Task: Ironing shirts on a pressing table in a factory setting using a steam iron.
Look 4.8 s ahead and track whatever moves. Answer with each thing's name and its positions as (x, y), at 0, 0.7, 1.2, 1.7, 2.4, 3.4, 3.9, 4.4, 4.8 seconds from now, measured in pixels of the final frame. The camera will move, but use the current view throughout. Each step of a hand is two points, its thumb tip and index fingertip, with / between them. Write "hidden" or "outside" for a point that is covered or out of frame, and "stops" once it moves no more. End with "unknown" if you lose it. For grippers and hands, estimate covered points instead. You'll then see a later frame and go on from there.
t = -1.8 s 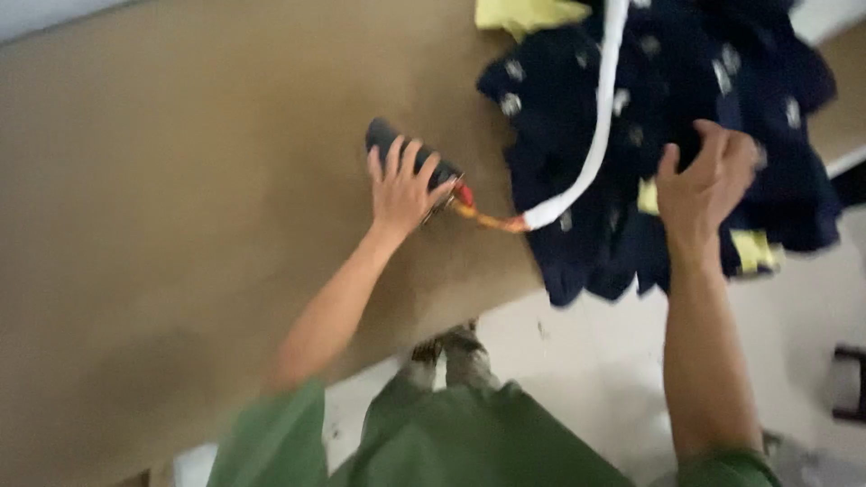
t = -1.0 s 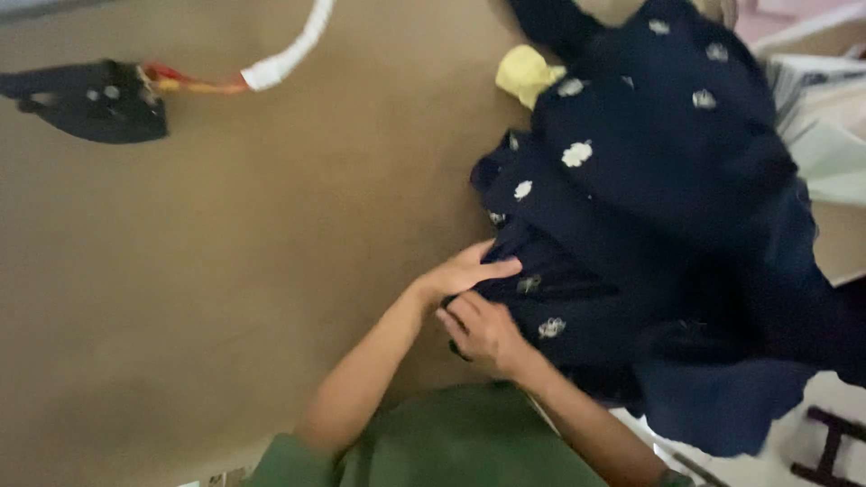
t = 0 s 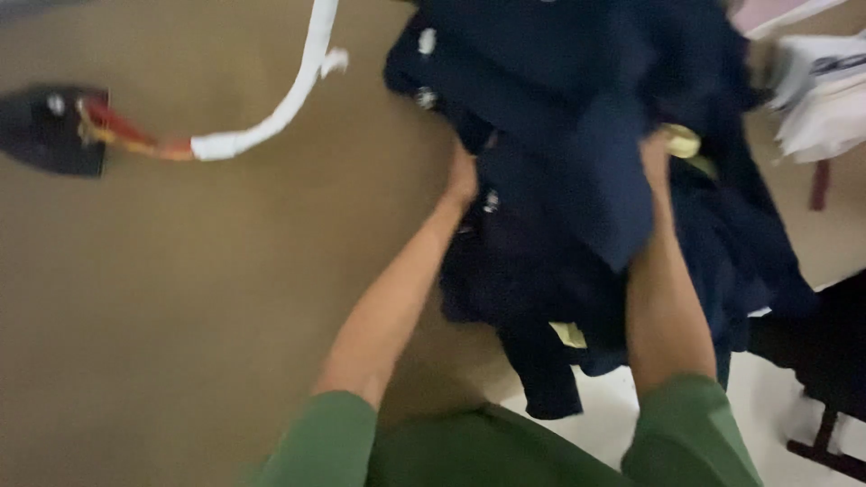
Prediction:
navy shirt with white flowers: hidden hidden (493, 213) (346, 287) (327, 294) outside (196, 402) (166, 378) (152, 367)
pile of navy shirts: (595, 162) (622, 164) stops
left hand: (497, 119)/(476, 109) (412, 291)/(410, 274) (359, 306)/(346, 283) (188, 372)/(149, 363) (434, 329)/(426, 302) outside (67, 346)/(53, 346) (34, 387)/(24, 343) (35, 326)/(24, 351)
right hand: (618, 118)/(628, 122) (752, 124)/(808, 70) (477, 320)/(471, 274) (461, 280)/(470, 273) (428, 364)/(452, 340) (497, 467)/(477, 453) (461, 261)/(476, 220) (447, 212)/(461, 210) (422, 201)/(425, 199)

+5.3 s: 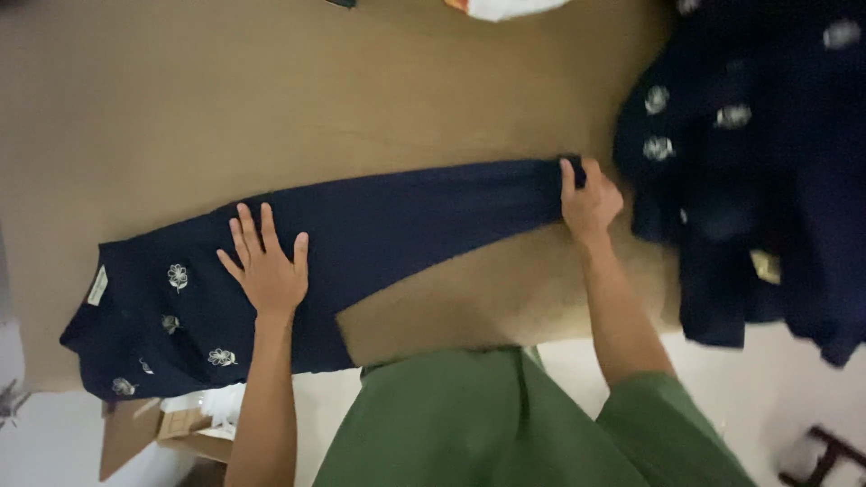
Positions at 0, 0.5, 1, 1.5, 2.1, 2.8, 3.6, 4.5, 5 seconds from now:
black steam iron: (342, 3) (342, 3) (385, 46) (558, 182) (381, 283) (275, 261) (499, 197) (522, 26) (522, 26)
navy shirt with white flowers: (216, 304) (215, 314) (215, 314) (215, 314) (215, 314) (215, 314) (203, 310) (339, 267) (555, 386)
left hand: (302, 232)/(266, 207) (387, 275)/(360, 247) (392, 294)/(379, 266) (343, 318)/(362, 290) (306, 318)/(294, 284) (147, 261)/(141, 262) (115, 354)/(109, 352) (390, 296)/(389, 242) outside/(374, 460)
right hand: (563, 162)/(582, 169) outside (385, 16)/(407, 10) (554, 166)/(583, 182) (323, 324)/(359, 289) (159, 296)/(212, 266) (451, 182)/(481, 189) (406, 237)/(413, 242) (803, 486)/(801, 439)

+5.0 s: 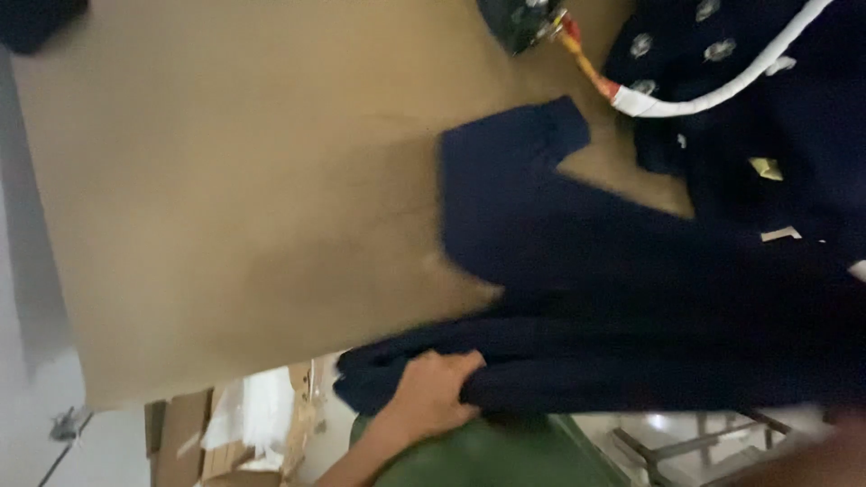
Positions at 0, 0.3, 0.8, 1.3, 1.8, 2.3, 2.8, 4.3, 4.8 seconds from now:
black steam iron: (517, 19) (517, 19) (517, 19) (517, 19) (507, 164) (418, 284) (211, 305) (439, 27) (442, 251)
navy shirt with white flowers: (609, 325) (641, 392) (534, 234) (523, 222) (527, 228) (527, 228) (527, 228) (527, 228) (542, 227)
left hand: (477, 405)/(477, 373) (353, 343)/(356, 325) (176, 311)/(161, 309) (166, 313)/(166, 328) (160, 334)/(147, 310) (174, 346)/(137, 316) (110, 402)/(68, 382) (375, 204)/(366, 190) (393, 197)/(391, 188)

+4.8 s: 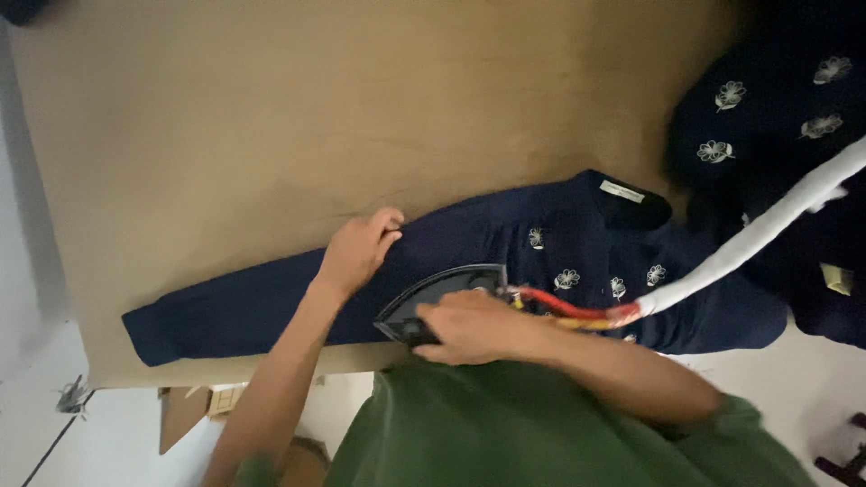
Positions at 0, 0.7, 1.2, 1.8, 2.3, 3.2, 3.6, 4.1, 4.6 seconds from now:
black steam iron: (440, 306) (444, 141) (456, 95) (475, 29) stops
navy shirt with white flowers: (562, 271) (531, 273) (544, 276) (549, 321) (426, 413) (397, 287) (401, 260) (402, 265) (400, 255)
left hand: (397, 234)/(396, 223) (319, 237)/(303, 226) (276, 268)/(260, 267) (399, 326)/(400, 308) (72, 482)/outside (48, 277)/(18, 252) (221, 373)/(213, 375) (204, 368)/(165, 371) (355, 196)/(349, 153)
right hand: (418, 348)/(423, 316) (392, 131)/(431, 115) unknown

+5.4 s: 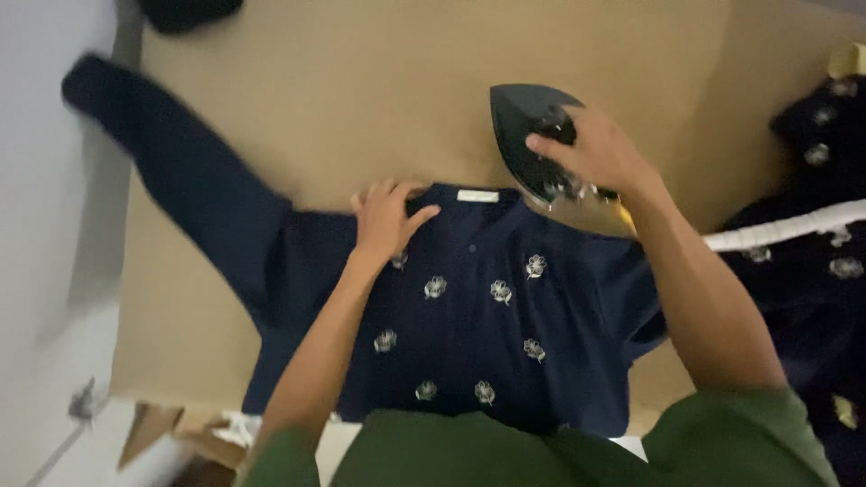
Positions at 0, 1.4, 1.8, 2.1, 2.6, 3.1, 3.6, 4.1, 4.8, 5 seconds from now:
black steam iron: (544, 142) (486, 352) (490, 319) (507, 322) (398, 285) (336, 377) (370, 392) (574, 456) (706, 415) (604, 352)
left hand: (440, 207)/(421, 187) (479, 267)/(486, 231) (481, 260)/(485, 224) (411, 210)/(393, 182) (382, 201)/(365, 199) (209, 269)/(173, 260) (246, 379)/(229, 367) (659, 369)/(667, 339) (584, 255)/(573, 223) (575, 235)/(554, 225)
right hand: (532, 143)/(547, 128) (477, 365)/(498, 355) (466, 313)/(494, 300) (470, 326)/(501, 320) (347, 297)/(381, 279) (277, 423)/(302, 396) (310, 427)/(338, 385) (553, 473)/(571, 462) (708, 427)/(717, 423) (610, 354)/(613, 337)

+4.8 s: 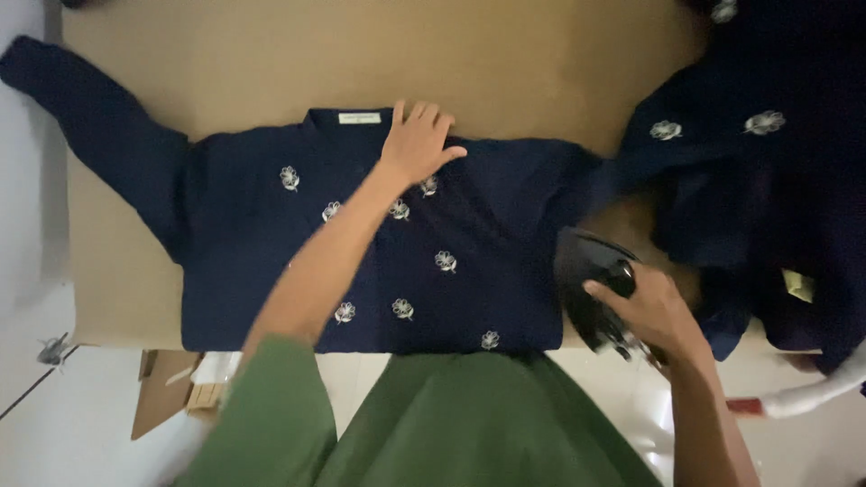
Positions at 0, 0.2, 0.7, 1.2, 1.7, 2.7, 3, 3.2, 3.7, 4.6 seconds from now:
black steam iron: (602, 288) (477, 230) (474, 283) (634, 258) (623, 229) (623, 229) (623, 229) (623, 229) (623, 229) (562, 152)
navy shirt with white flowers: (372, 243) (372, 243) (372, 243) (372, 243) (367, 197) (359, 121) (352, 126) stops
left hand: (467, 151)/(453, 121) (462, 135)/(448, 133) (469, 125)/(447, 126) (318, 110)/(303, 103) (237, 31)/(231, 40) (401, 171)/(396, 147) (475, 241)/(466, 205) (472, 244)/(462, 210) (419, 258)/(394, 232) (557, 277)/(551, 237)
right hand: (583, 287)/(605, 289) (456, 218)/(477, 212) (436, 303)/(456, 282) (622, 230)/(661, 230) (514, 53)/(522, 55) (573, 118)/(584, 116) outside (522, 218)/(545, 204) (536, 280)/(560, 265) (541, 110)/(564, 116)

